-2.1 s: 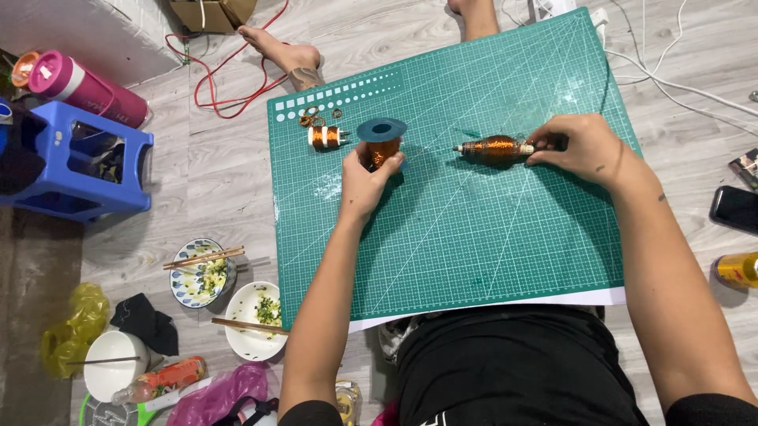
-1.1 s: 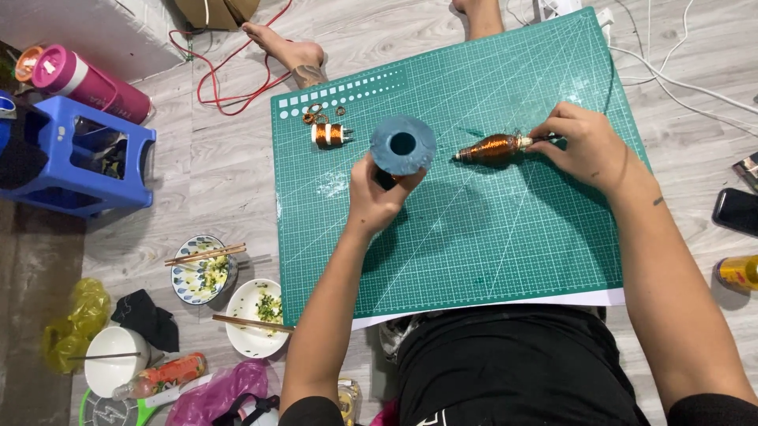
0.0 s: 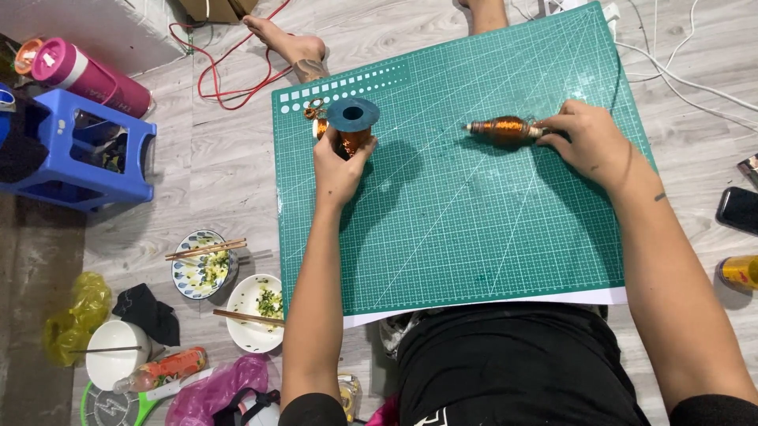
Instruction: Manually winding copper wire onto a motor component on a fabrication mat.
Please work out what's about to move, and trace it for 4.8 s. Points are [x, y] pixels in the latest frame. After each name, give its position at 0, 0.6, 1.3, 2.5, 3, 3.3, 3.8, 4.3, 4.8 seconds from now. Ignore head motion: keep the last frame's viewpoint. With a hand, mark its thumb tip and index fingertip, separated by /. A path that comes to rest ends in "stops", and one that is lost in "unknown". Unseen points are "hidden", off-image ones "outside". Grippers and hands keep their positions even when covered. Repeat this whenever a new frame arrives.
copper wire spool with blue flanges: [353, 128] [301, 121] [198, 149] [316, 172] [336, 175] [350, 179] [403, 177] [398, 162] [417, 200]
copper-wound spindle with dark shaft: [506, 129] [513, 132] [538, 110] [548, 109] stops
left hand: [373, 144]/[359, 124] [320, 130]/[307, 118] [221, 143]/[199, 140] [325, 199]/[330, 174] [342, 202]/[351, 178] [355, 204]/[363, 183] [409, 203]/[414, 175] [410, 186]/[406, 162] [412, 220]/[411, 183]
right hand: [543, 141]/[539, 126] [551, 127]/[547, 116] [579, 110]/[576, 97] unknown

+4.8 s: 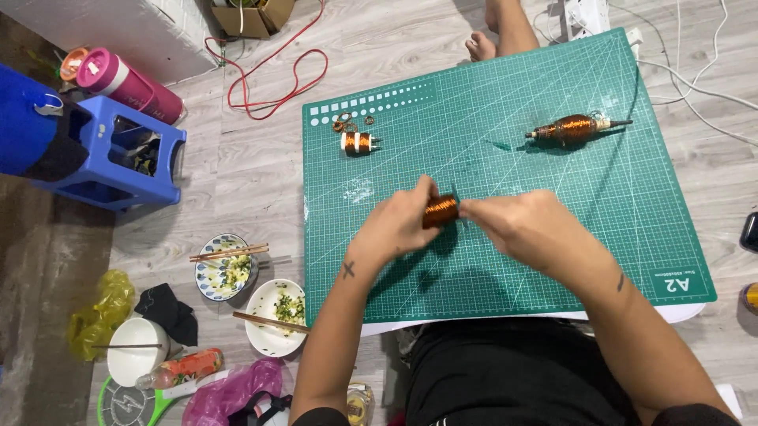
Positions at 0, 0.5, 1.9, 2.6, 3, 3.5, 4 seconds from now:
copper wire spool with blue flanges: [437, 211] [408, 233] [468, 249] [441, 194] [431, 191] [452, 195] [427, 177]
left hand: [431, 230]/[431, 194] [401, 255]/[403, 224] [449, 249]/[456, 236] [421, 207]/[428, 188] [438, 204]/[428, 187] [436, 206]/[446, 175] [435, 194]/[422, 160]
right hand: [474, 211]/[461, 209] [447, 249]/[436, 255] [489, 229]/[470, 226] [463, 216]/[448, 216] [464, 192]/[458, 203] [474, 181]/[462, 183] [473, 203]/[463, 206]

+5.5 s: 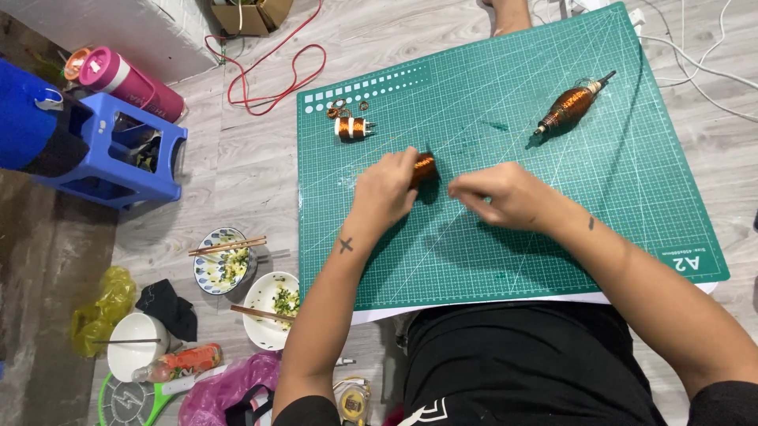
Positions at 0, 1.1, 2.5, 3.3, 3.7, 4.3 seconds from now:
copper wire spool with blue flanges: [420, 168] [450, 186] [418, 142] [454, 175] [444, 160] [439, 135]
copper-wound spindle with dark shaft: [573, 105] [573, 105] [573, 105] [573, 105] [573, 105] [522, 142]
left hand: [410, 189]/[415, 158] [440, 207]/[449, 175] [379, 120]/[414, 129] [446, 148]/[440, 161] [409, 134]/[439, 145] [421, 122]/[425, 134]
right hand: [462, 189]/[447, 191] [473, 158]/[470, 161] [466, 170]/[460, 172] [471, 157]/[470, 161] [475, 156]/[474, 171] [460, 172]/[461, 165]

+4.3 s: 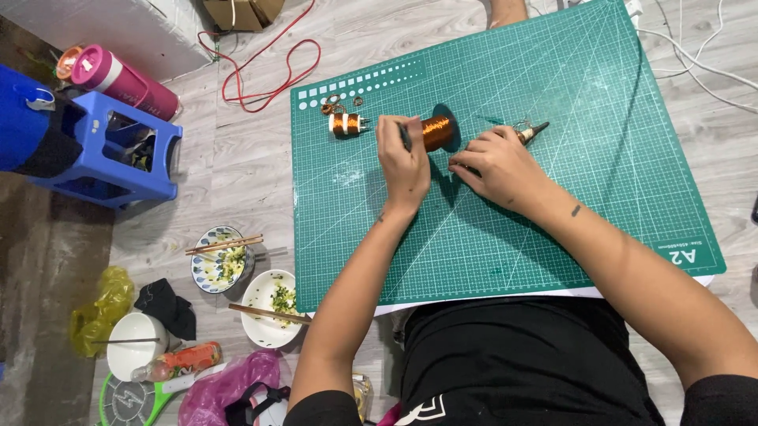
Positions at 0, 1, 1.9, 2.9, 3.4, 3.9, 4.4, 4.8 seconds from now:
copper wire spool with blue flanges: [432, 131] [439, 145] [433, 145] [436, 149] [436, 149] [437, 147] [412, 130] [404, 133]
copper-wound spindle with dark shaft: [514, 138] [514, 139] [512, 141] [496, 146] stops
left hand: [413, 118]/[418, 130] [459, 150]/[456, 124] [446, 175]/[439, 150] [447, 175]/[439, 151] [447, 176]/[441, 151] [448, 175]/[443, 150] [436, 146]/[425, 133] [419, 155]/[407, 138]
right hand: [455, 168]/[456, 161] [458, 173]/[466, 166] [453, 168]/[462, 162] [503, 168]/[497, 126] [535, 156]/[515, 113] [543, 141]/[536, 132] stops

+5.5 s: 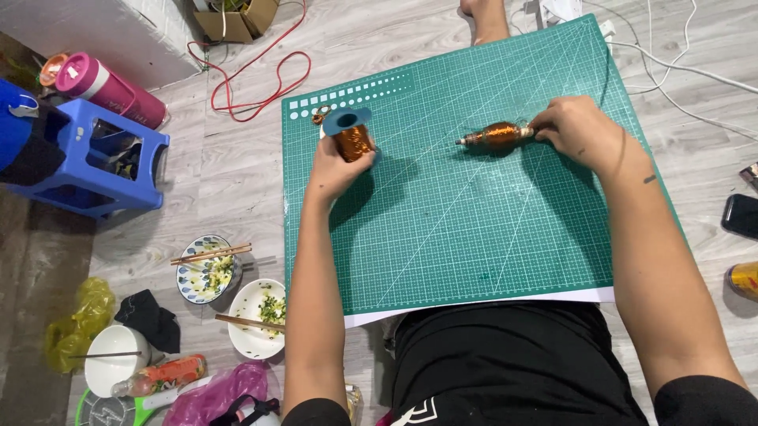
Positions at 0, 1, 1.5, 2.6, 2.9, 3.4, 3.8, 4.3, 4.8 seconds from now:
copper wire spool with blue flanges: [351, 135] [139, 213] [248, 153] [358, 189] [374, 206] [381, 203] [388, 198] [436, 175] [436, 172]
copper-wound spindle with dark shaft: [499, 136] [539, 94] stops
left hand: [377, 157]/[364, 132] [144, 198]/[143, 189] [270, 173]/[261, 132] [364, 229]/[386, 189] [380, 243]/[398, 224] [380, 242]/[404, 209] [392, 238]/[413, 205] [447, 208]/[453, 171] [458, 184]/[454, 158]
right hand: [544, 136]/[534, 125] [583, 84]/[572, 74] [584, 90]/[576, 68] [563, 79]/[570, 21] [484, 140]/[466, 121] [581, 202]/[568, 181] [529, 193]/[529, 161] [463, 205]/[460, 191] [471, 182]/[466, 179]

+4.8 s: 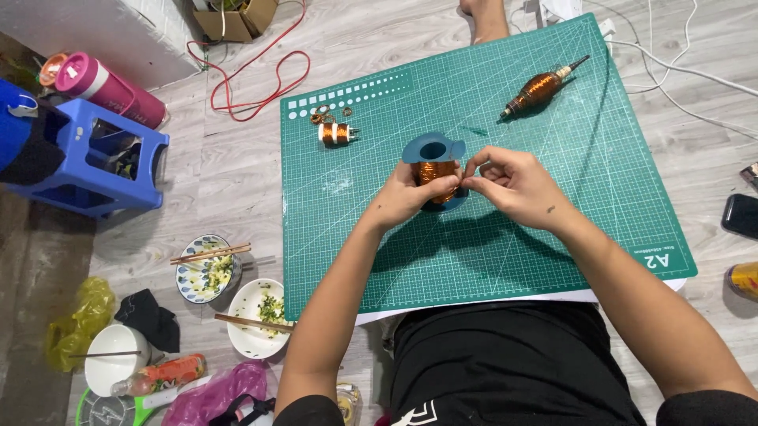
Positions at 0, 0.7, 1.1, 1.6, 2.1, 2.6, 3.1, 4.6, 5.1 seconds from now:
copper wire spool with blue flanges: [435, 173] [434, 163] [436, 154] [444, 164] [422, 149] [446, 208] [431, 175] [426, 144] [455, 189]
left hand: [456, 185]/[453, 158] [429, 167]/[450, 140] [436, 162]/[443, 124] [452, 169]/[445, 127] [397, 130]/[404, 134] [436, 177]/[448, 183] [406, 153]/[409, 160] [400, 128]/[403, 139] [445, 162]/[439, 164]
right hand: [469, 183]/[465, 179] [471, 166]/[458, 165] [473, 163]/[455, 161] [468, 163]/[454, 175] [449, 201]/[447, 209] [484, 158]/[473, 162] [441, 243]/[438, 255] [445, 190]/[439, 196] [469, 153]/[459, 161]

